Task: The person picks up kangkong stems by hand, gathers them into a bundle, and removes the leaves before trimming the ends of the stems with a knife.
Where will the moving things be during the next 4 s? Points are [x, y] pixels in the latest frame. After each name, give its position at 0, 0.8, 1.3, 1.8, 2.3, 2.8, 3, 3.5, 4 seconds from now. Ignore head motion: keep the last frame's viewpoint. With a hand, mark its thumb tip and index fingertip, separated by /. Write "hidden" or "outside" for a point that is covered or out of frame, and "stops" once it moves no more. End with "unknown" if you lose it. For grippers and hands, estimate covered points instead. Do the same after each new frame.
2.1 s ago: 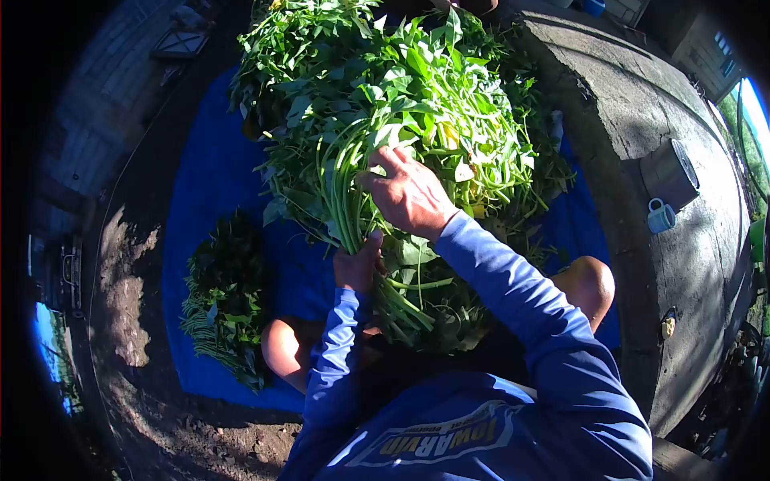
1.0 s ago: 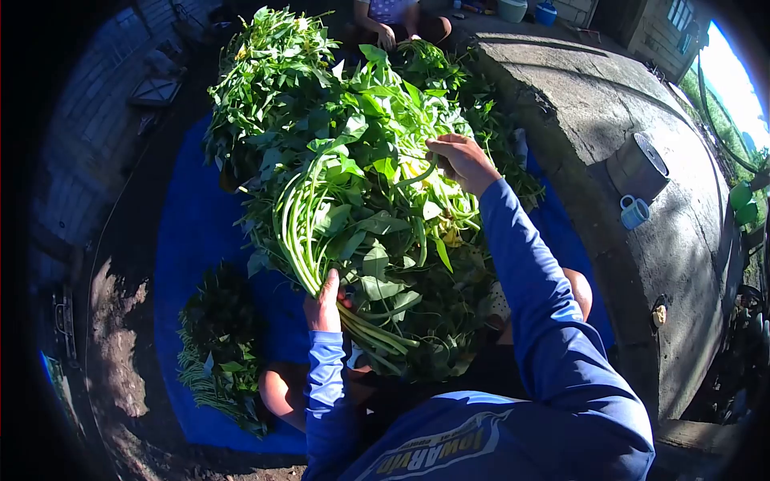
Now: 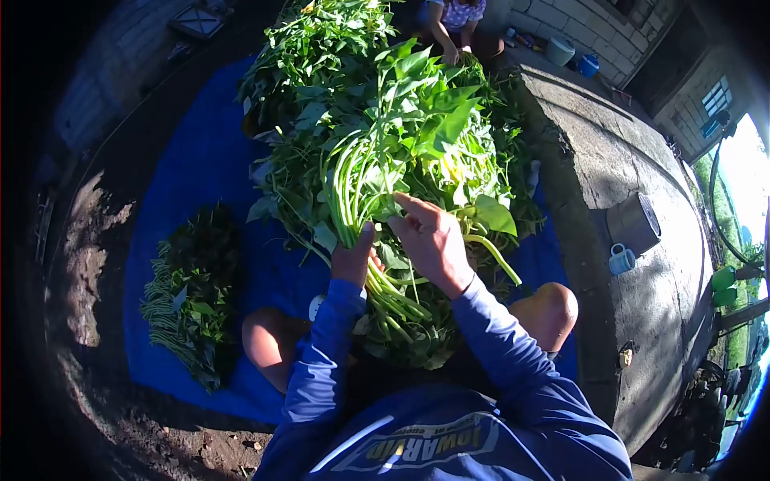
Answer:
bundle of kangkong stems: [357, 216] [357, 202] [341, 208] [344, 211] [340, 201] [348, 204] [345, 204] [344, 201] [334, 205]
left hand: [368, 225]/[372, 236] [357, 225]/[381, 237] [352, 215]/[359, 236] [353, 213]/[355, 238] [348, 205]/[346, 232] [362, 203]/[356, 227] [357, 207]/[352, 229] [356, 210]/[352, 237] [346, 212]/[343, 234]
right hand: [397, 221]/[398, 198] [375, 247]/[368, 229] [447, 243]/[449, 242] [428, 292]/[424, 298] [408, 358]/[410, 357] [424, 299]/[406, 288] [417, 310]/[415, 302] [432, 251]/[439, 240] [393, 289]/[397, 284]

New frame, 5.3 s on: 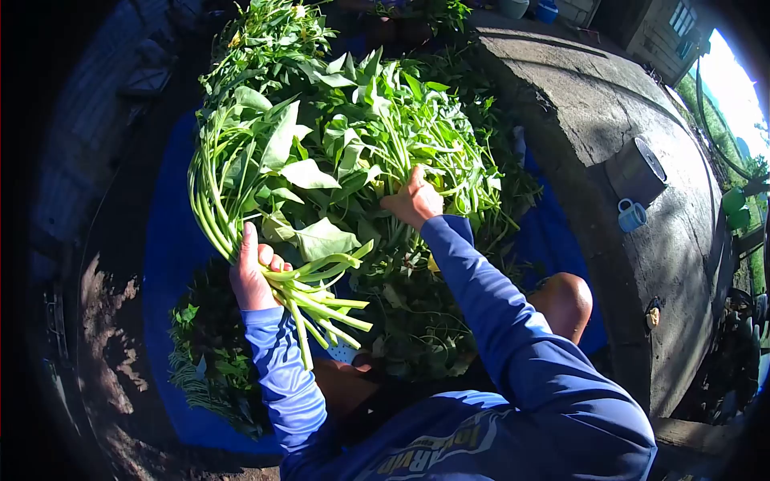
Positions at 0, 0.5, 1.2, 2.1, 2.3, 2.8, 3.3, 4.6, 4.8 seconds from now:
bundle of kangkong stems: [247, 216] [231, 223] [235, 227] [239, 224] [253, 228] [290, 243] [294, 254] [278, 251] [279, 252]
handful of kangkong stems: [397, 144] [400, 90] [363, 157] hidden hidden hidden hidden hidden hidden
leafy kangkong stem: hidden hidden hidden [364, 68] [342, 47] [306, 240] hidden hidden hidden
left hand: [243, 224]/[254, 257] [239, 227]/[248, 247] [238, 224]/[247, 241] [249, 236]/[259, 248] [268, 234]/[276, 247] [305, 245]/[334, 265] [328, 259]/[330, 264] [294, 258]/[297, 267] [293, 255]/[293, 272]
right hand: [384, 202]/[415, 180] [429, 126]/[432, 86] [386, 211]/[386, 147] [397, 95]/[391, 91] [388, 101]/[385, 88] [352, 280]/[343, 262] [350, 294]/[341, 278] [434, 355]/[424, 345] [448, 322]/[441, 310]

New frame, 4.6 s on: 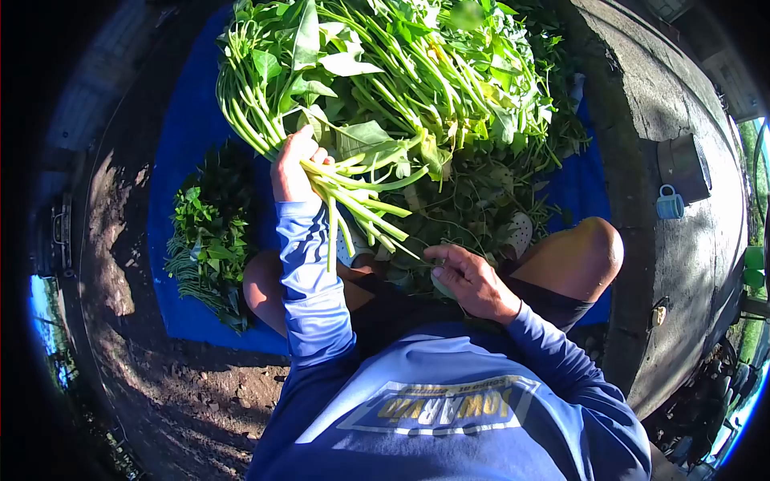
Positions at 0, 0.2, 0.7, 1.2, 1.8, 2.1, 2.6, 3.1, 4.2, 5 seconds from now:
bundle of kangkong stems: [283, 120] [284, 121] [262, 119] [255, 122] [258, 127] [276, 122] [301, 132] [284, 130] [291, 129] [305, 133]
leafy kangkong stem: hidden hidden hidden [401, 45] outside outside hidden hidden hidden hidden
left hand: [300, 129]/[302, 141] [299, 126]/[296, 146] [277, 129]/[271, 154] [279, 132]/[278, 147] [287, 140]/[288, 153] [311, 132]/[312, 138] [321, 133]/[343, 137] [316, 145]/[318, 153] [321, 129]/[320, 134] [340, 150]/[340, 145]
right hand: [436, 272]/[429, 258] [463, 236]/[459, 220] [425, 265]/[425, 258] [409, 73]/[417, 74] outside outside [346, 164]/[343, 152] [347, 196]/[346, 155] [442, 38]/[432, 36] [402, 69]/[401, 56]

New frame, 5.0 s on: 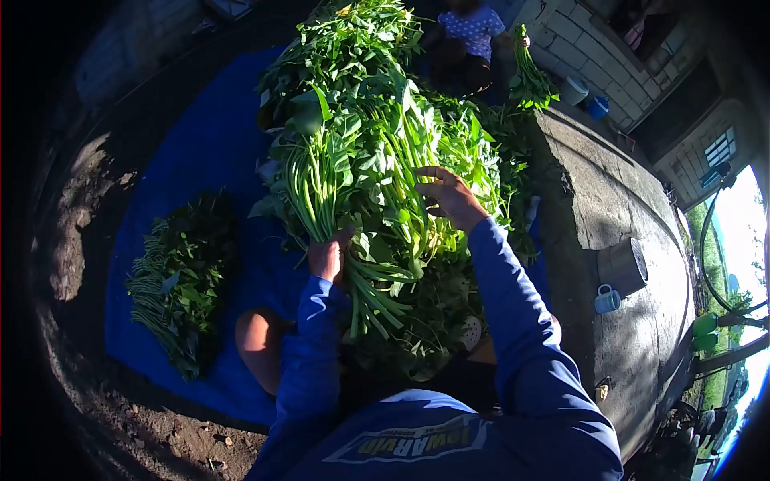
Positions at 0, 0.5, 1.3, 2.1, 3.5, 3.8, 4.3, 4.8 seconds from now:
leafy kangkong stem: hidden hidden hidden hidden [423, 139] [415, 120] [486, 51] [412, 110]
left hand: [348, 238]/[348, 233] [344, 239]/[348, 229] [351, 225]/[348, 232] [353, 229]/[346, 228] [346, 246]/[349, 236] [360, 231]/[354, 228] stops
right hand: [419, 188]/[417, 176] [419, 174]/[411, 174] [414, 160]/[421, 146] [427, 161]/[428, 155] [431, 160]/[431, 160] [419, 145]/[423, 140] [477, 65]/[483, 57] [419, 129]/[417, 118]

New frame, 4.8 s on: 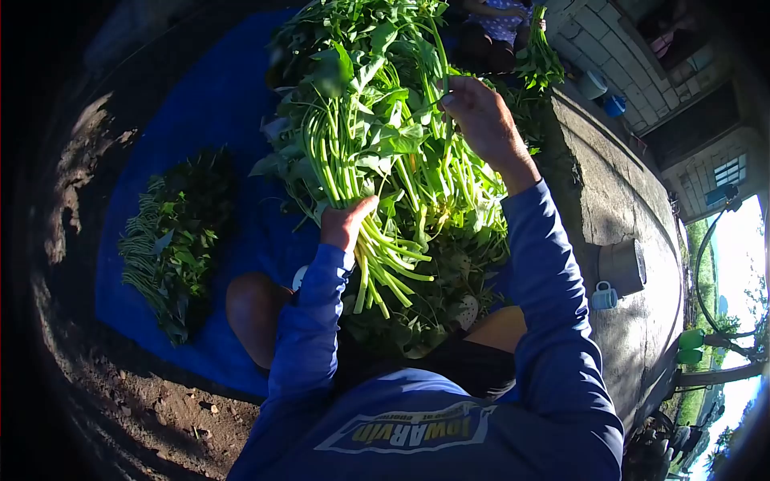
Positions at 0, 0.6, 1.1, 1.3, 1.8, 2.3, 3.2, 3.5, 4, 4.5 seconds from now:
bundle of kangkong stems: [339, 178] [345, 176] [341, 183] [339, 180] [360, 192] [364, 140] [311, 125] [304, 125] [325, 132] [364, 144]
leafy kangkong stem: hidden hidden hidden hidden hidden hidden [445, 125] [470, 92] [483, 93] hidden
left hand: [373, 198]/[371, 196] [365, 196]/[378, 205] [359, 203]/[361, 218] [356, 199]/[355, 209] [371, 208]/[372, 218] [373, 145]/[369, 151] [322, 136]/[321, 146] [321, 142]/[318, 142] [352, 161]/[345, 162] [387, 166]/[382, 177]
right hand: [449, 95]/[446, 84] [376, 209]/[372, 194] [363, 232]/[361, 224] [415, 176]/[411, 170] [435, 129]/[426, 115] [437, 258]/[432, 246] [433, 153]/[437, 152] [482, 123]/[480, 112] [488, 136]/[491, 124] [393, 186]/[393, 183]

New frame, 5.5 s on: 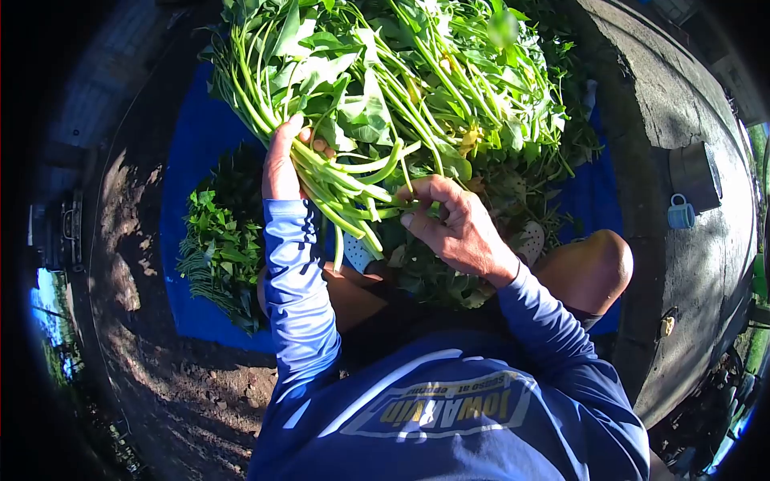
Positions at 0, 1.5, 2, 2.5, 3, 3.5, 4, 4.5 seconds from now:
bundle of kangkong stems: [286, 114] [270, 113] [274, 113] [312, 120] [328, 121] [336, 130] [263, 125] [300, 114]
leafy kangkong stem: hidden [439, 48] outside hidden [361, 112] hidden hidden hidden
leafy kangkong stem: hidden hidden hidden hidden hidden hidden [458, 60] [465, 14]
left hand: [294, 118]/[302, 138] [287, 120]/[292, 138] [306, 128]/[310, 139] [340, 130]/[344, 128] [359, 131]/[369, 129] [370, 138]/[373, 151] [303, 139]/[304, 143] [335, 140]/[326, 133]
right hand: [411, 224]/[407, 202] [447, 82]/[453, 75] [511, 15]/[496, 3] outside [417, 179]/[416, 164] [404, 195]/[396, 179] [479, 83]/[476, 79] [504, 34]/[497, 35]

